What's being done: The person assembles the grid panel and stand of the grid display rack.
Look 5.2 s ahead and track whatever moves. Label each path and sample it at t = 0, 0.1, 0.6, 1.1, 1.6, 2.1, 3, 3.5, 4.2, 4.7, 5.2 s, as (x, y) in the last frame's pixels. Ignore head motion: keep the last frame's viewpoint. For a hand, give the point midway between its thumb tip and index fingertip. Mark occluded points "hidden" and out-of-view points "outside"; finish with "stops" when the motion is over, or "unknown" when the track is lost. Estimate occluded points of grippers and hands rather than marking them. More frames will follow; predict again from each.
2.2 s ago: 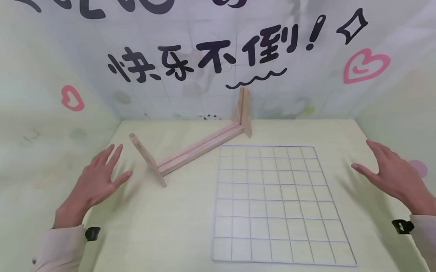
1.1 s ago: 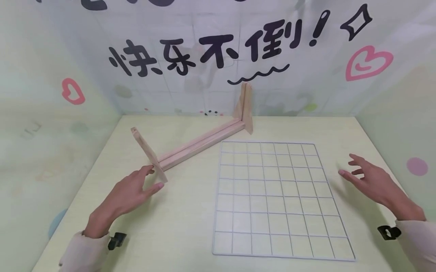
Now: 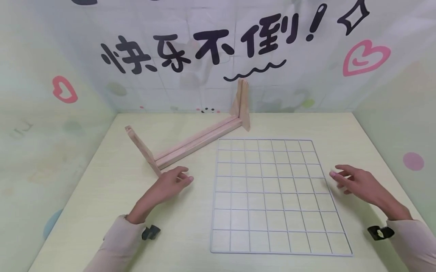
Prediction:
white wire grid panel: (272, 185) (272, 185) (272, 185) (272, 185) (272, 185) (272, 184) (272, 185) (268, 177) (259, 162) (255, 152) (255, 144)
left hand: (184, 174) (186, 174) (196, 172) (204, 169) (210, 167) (210, 167) (212, 176) (208, 165) (200, 148) (190, 143) (187, 137)
right hand: (326, 171) (325, 172) (320, 176) (320, 176) (319, 177) (317, 178) (320, 181) (321, 171) (316, 155) (310, 144) (273, 145)

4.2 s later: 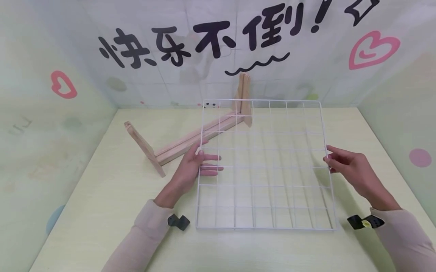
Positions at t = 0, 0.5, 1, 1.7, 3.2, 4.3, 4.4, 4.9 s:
white wire grid panel: (261, 159) (257, 149) (257, 141) (259, 138) (269, 135) (278, 133) (278, 133) (281, 131)
left hand: (200, 145) (191, 139) (188, 133) (187, 130) (192, 133) (105, 116) (104, 117) (123, 131)
right hand: (320, 152) (313, 140) (275, 141) (249, 142) (249, 133) (256, 131) (257, 131) (259, 129)

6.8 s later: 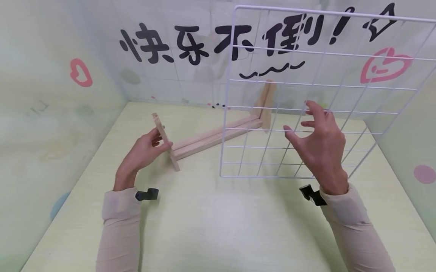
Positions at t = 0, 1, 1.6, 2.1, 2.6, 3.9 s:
white wire grid panel: (310, 110) (316, 100) (305, 89) (307, 80) (310, 72) (311, 33)
wooden rack stand: (217, 138) (236, 141) (245, 144) (252, 148) (259, 151) (264, 158)
left hand: (163, 134) (180, 131) (189, 132) (195, 132) (201, 132) (208, 140)
right hand: (291, 115) (294, 106) (295, 97) (297, 90) (298, 81) (300, 55)

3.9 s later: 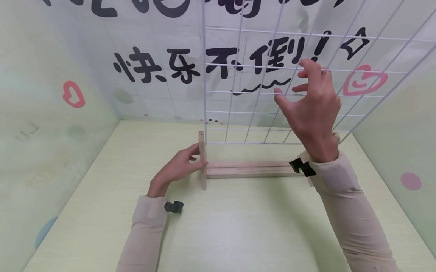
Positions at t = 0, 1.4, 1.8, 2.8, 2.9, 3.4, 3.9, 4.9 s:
white wire grid panel: (292, 55) (289, 41) (288, 41) (283, 52) (282, 54) (282, 61) (280, 65) (277, 69)
left hand: (201, 154) (201, 155) (201, 156) (201, 155) (201, 155) (201, 152) (198, 115) (202, 118)
right hand: (283, 74) (280, 63) (278, 63) (272, 71) (271, 73) (270, 78) (270, 82) (272, 88)

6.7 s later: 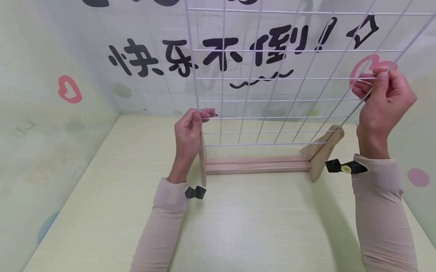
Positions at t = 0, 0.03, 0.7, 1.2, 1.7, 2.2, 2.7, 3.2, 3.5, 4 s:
white wire grid panel: (278, 66) (278, 66) (279, 68) (279, 72) (278, 76) (276, 79) (275, 84) (274, 86) (274, 88) (274, 90)
right hand: (369, 69) (369, 69) (367, 73) (365, 76) (362, 78) (360, 80) (358, 84) (356, 86) (355, 88) (354, 90)

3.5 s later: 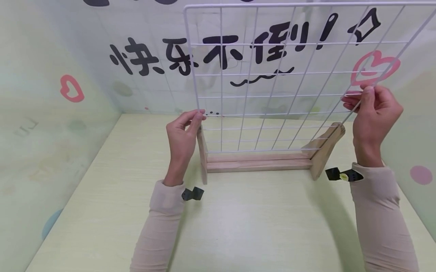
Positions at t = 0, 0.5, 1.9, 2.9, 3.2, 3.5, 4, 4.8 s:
white wire grid panel: (274, 86) (273, 88) (272, 95) (271, 99) (270, 100) (270, 102) (270, 104) (268, 107)
right hand: (356, 85) (354, 87) (349, 92) (346, 96) (344, 98) (343, 100) (341, 102) (338, 104)

